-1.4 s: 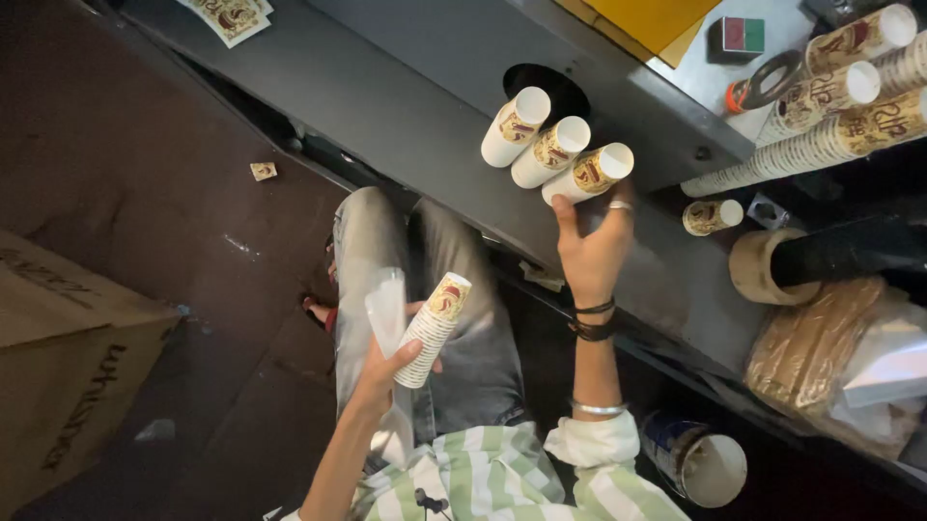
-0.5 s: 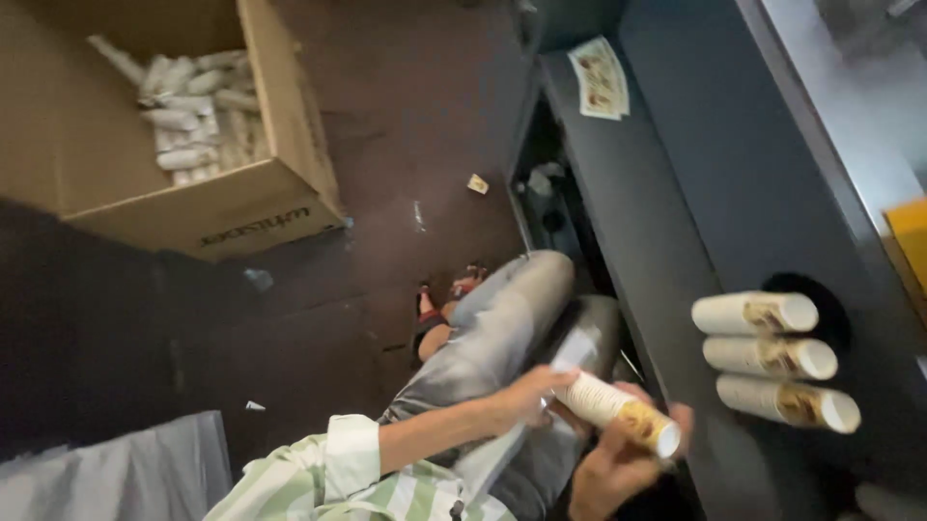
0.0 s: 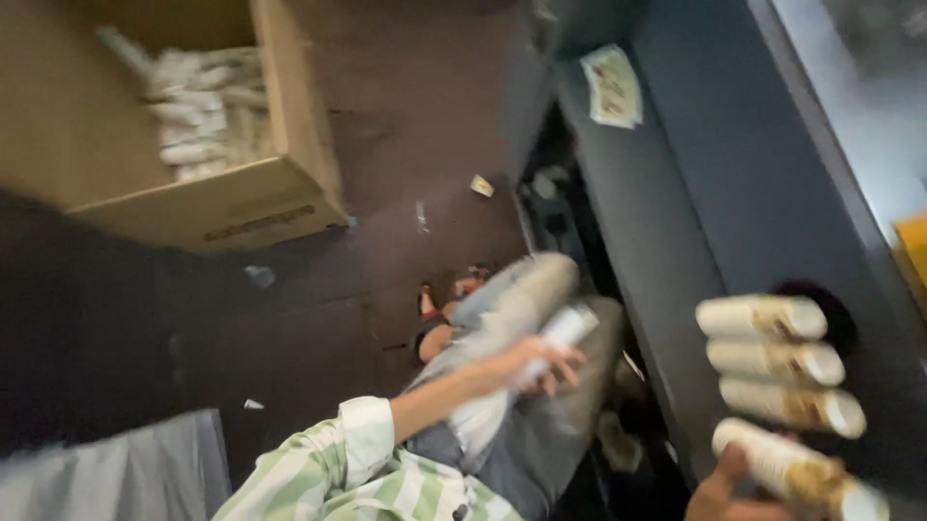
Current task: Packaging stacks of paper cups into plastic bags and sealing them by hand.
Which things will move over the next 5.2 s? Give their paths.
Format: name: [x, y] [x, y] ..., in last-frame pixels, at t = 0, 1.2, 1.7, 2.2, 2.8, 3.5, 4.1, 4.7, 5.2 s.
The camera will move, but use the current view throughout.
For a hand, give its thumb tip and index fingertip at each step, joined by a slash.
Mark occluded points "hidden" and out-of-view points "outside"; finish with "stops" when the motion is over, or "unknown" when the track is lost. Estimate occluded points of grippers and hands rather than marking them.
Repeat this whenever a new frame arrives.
bundle of clear plastic bags: [524, 373] [540, 367] [520, 373] [526, 384] [527, 370] [534, 373] [523, 362] [552, 383] [550, 391]
clear plastic bag: hidden hidden hidden hidden [584, 382] [572, 399] [572, 388] [582, 390] [569, 411]
left hand: [565, 352]/[582, 360] [572, 339]/[587, 343] [559, 341]/[570, 343] [569, 378]/[578, 361] [571, 378]/[569, 377] [560, 390]/[565, 382] [541, 371]/[557, 369] [584, 401]/[585, 391] [580, 406]/[577, 399]

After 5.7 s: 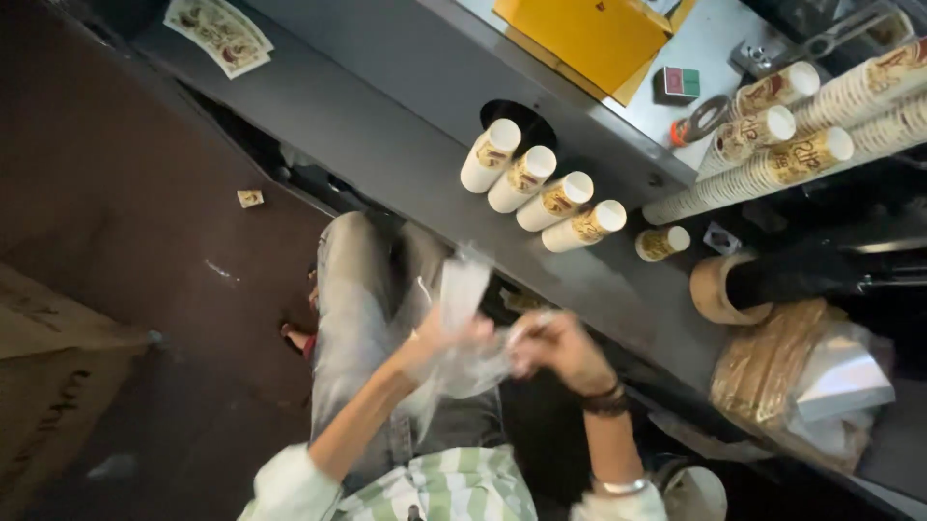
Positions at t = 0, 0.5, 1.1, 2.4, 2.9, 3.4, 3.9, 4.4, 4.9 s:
bundle of clear plastic bags: [449, 326] [478, 304] [343, 364] [339, 352] [353, 348] [367, 343] [370, 348] [393, 401] [529, 241]
stack of printed paper cups: [584, 227] [552, 259] [388, 421] hidden hidden hidden hidden hidden hidden
stack of printed paper cups: [555, 201] [555, 201] [555, 201] [555, 201] [555, 201] [555, 201] [555, 201] [555, 201] [592, 200]
clear plastic bag: [478, 359] [561, 242] [384, 418] hidden hidden hidden hidden hidden hidden
clear plastic bag: hidden hidden hidden [373, 330] [406, 353] [359, 366] [380, 358] [429, 402] [604, 207]
left hand: [488, 338]/[490, 334] [508, 269]/[508, 268] [381, 354]/[388, 343] [368, 358]/[347, 289] [378, 330]/[386, 327] [398, 320]/[408, 304] [396, 328]/[400, 324] [425, 394]/[422, 394] [566, 206]/[570, 203]

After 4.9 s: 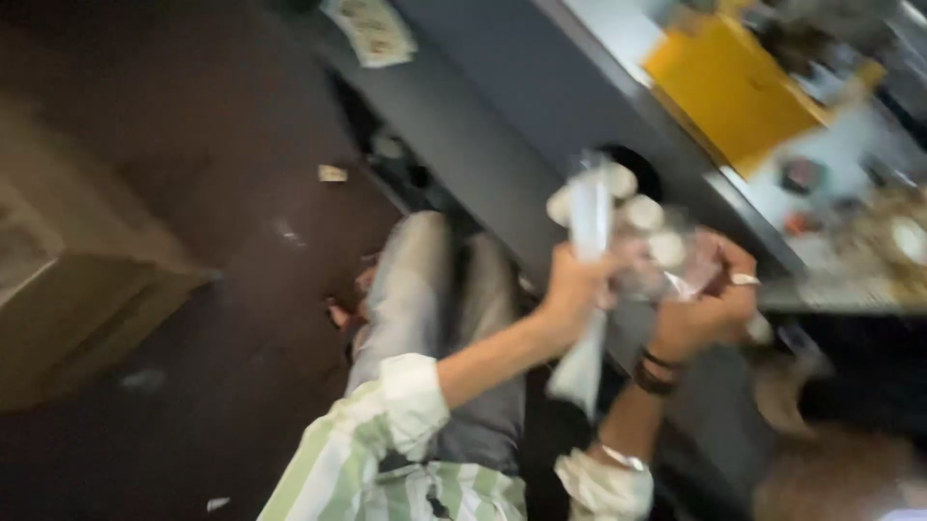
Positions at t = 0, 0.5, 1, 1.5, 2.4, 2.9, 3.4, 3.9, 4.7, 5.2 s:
bundle of clear plastic bags: [587, 282] [438, 368] [404, 365] [413, 348] [429, 322] stops
stack of printed paper cups: [659, 255] [403, 468] [437, 423] hidden hidden hidden hidden hidden hidden hidden
short stack of paper cups: [715, 312] [715, 312] [715, 312] [715, 312] [912, 335] hidden hidden hidden hidden hidden
clear plastic bag: [669, 263] [402, 467] [436, 419] hidden hidden hidden hidden hidden hidden hidden
stack of printed paper cups: hidden hidden [793, 267] [793, 267] [821, 307] [731, 313] [657, 243] [754, 257] [696, 245] [774, 317]
left hand: [631, 255]/[634, 253] [472, 379]/[474, 376] [430, 365]/[438, 349] unknown
right hand: [691, 239]/[704, 236] [475, 377]/[455, 388] [447, 345]/[435, 334] [737, 316]/[793, 321] [893, 315]/outside [704, 316]/[741, 311] [621, 259]/[654, 244] [681, 261]/[733, 240] [645, 254]/[683, 229] [696, 304]/[758, 293]

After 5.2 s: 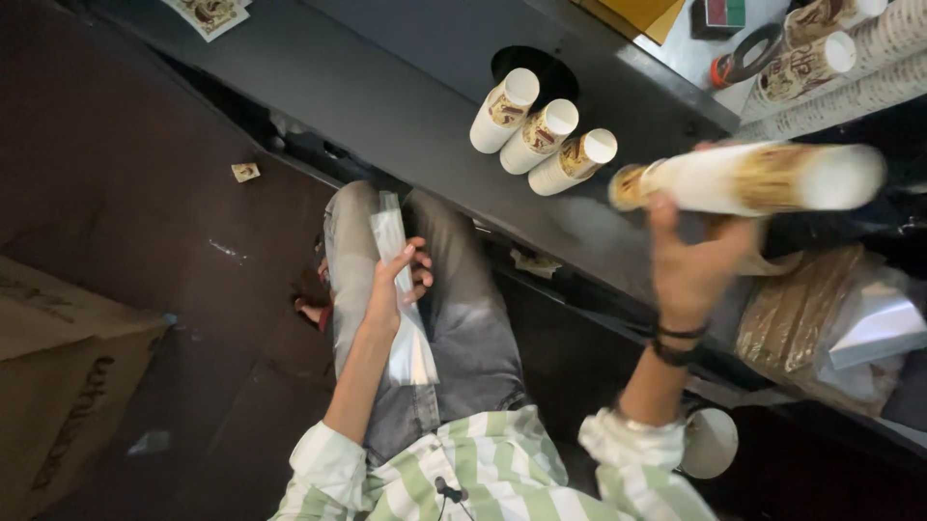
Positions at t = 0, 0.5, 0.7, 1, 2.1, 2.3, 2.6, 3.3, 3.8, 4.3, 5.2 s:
bundle of clear plastic bags: [401, 292] [401, 288] [406, 289] [405, 290] [377, 328] [368, 326] [378, 302] [470, 367] [529, 224] [441, 301] [180, 393]
stack of printed paper cups: [746, 179] [610, 182] [610, 180] [583, 181] [583, 181] [583, 181] [583, 181] [583, 181] [604, 172] [419, 390] [56, 304]
short stack of paper cups: hidden hidden hidden [748, 190] [655, 178] stops
clear plastic bag: hidden hidden hidden hidden [367, 344] [251, 382] [337, 348] [450, 403] [659, 181] [438, 378] [53, 313]
left hand: [409, 248]/[420, 243] [410, 247]/[420, 242] [403, 244]/[422, 241] [402, 253]/[411, 242] [390, 293]/[400, 292] [387, 287]/[400, 298] [406, 316]/[412, 311] [462, 375]/[456, 365] [560, 182]/[567, 178] [463, 312]/[465, 312] [150, 361]/[165, 350]
right hand: [657, 196]/[723, 163] [595, 193]/[646, 153] [619, 183]/[667, 140] [698, 193]/[785, 173] [443, 272]/[429, 268] [408, 277]/[395, 267] [433, 287]/[419, 274] [483, 362]/[472, 347] [634, 152]/[645, 147] [452, 356]/[447, 368] [443, 253]/[434, 232]

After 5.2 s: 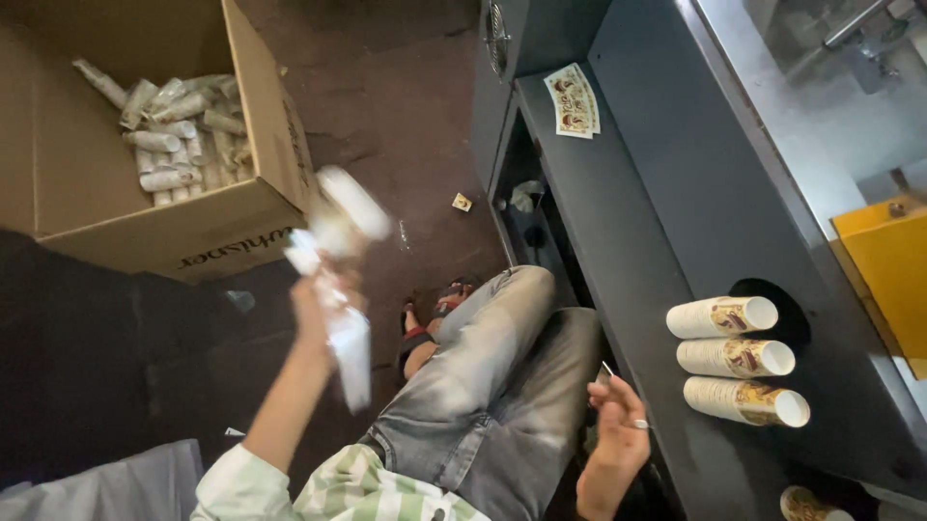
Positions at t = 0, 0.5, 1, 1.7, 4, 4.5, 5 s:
bundle of clear plastic bags: [333, 311] [483, 382] [485, 390] [502, 421] hidden [505, 363] [497, 363]
stack of printed paper cups: [352, 205] [159, 57] hidden hidden hidden hidden hidden
short stack of paper cups: [814, 508] [814, 508] [814, 508] [814, 508] outside outside hidden
clear plastic bag: [349, 210] [159, 57] hidden hidden hidden hidden hidden
clear plastic bag: hidden [526, 386] [526, 437] [547, 405] hidden hidden hidden
left hand: [342, 276]/[354, 278] [509, 403]/[532, 346] [532, 390]/[535, 398] [527, 440]/[532, 448] unknown
right hand: [605, 401]/[606, 379] [519, 387]/[519, 384] [591, 422]/[574, 430] [531, 453]/[519, 454] [842, 519]/outside outside outside

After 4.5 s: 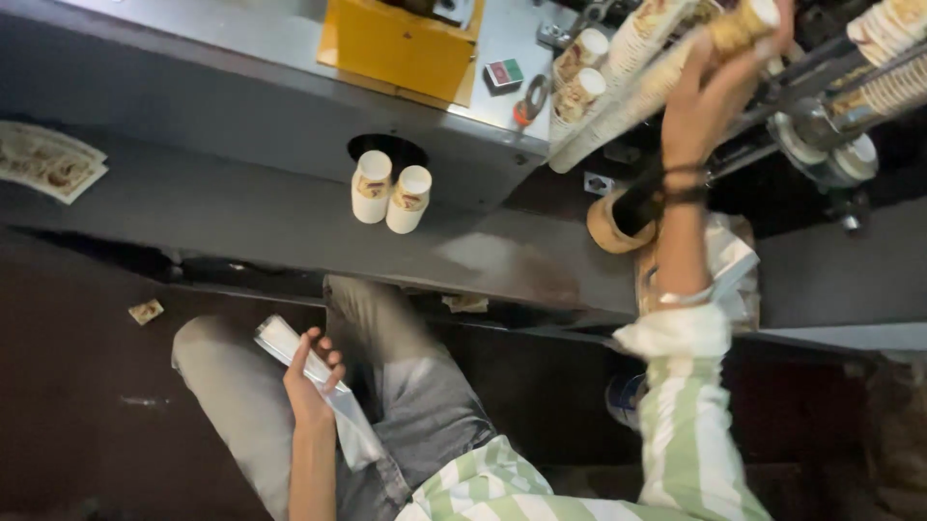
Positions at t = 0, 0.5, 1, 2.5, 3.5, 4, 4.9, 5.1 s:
bundle of clear plastic bags: [322, 388] [322, 393] [322, 396] [326, 398] [331, 393] [329, 392] [332, 405] [355, 401]
tall stack of paper cups: [637, 98] [640, 182] [548, 161] [541, 221] [596, 203] [514, 240] stops
left hand: [301, 337]/[313, 331] [307, 346]/[318, 340] [307, 349]/[316, 344] [312, 349]/[318, 344] [314, 348]/[319, 343] [315, 346]/[320, 341] [375, 403]/[369, 389] [366, 386]/[370, 386]
right hand: [691, 51]/[756, 27] [559, 220]/[578, 193] [457, 241]/[475, 195] [502, 248]/[528, 203] [534, 239]/[578, 195] [495, 256]/[528, 214] [384, 361]/[396, 364] [379, 362]/[378, 359]

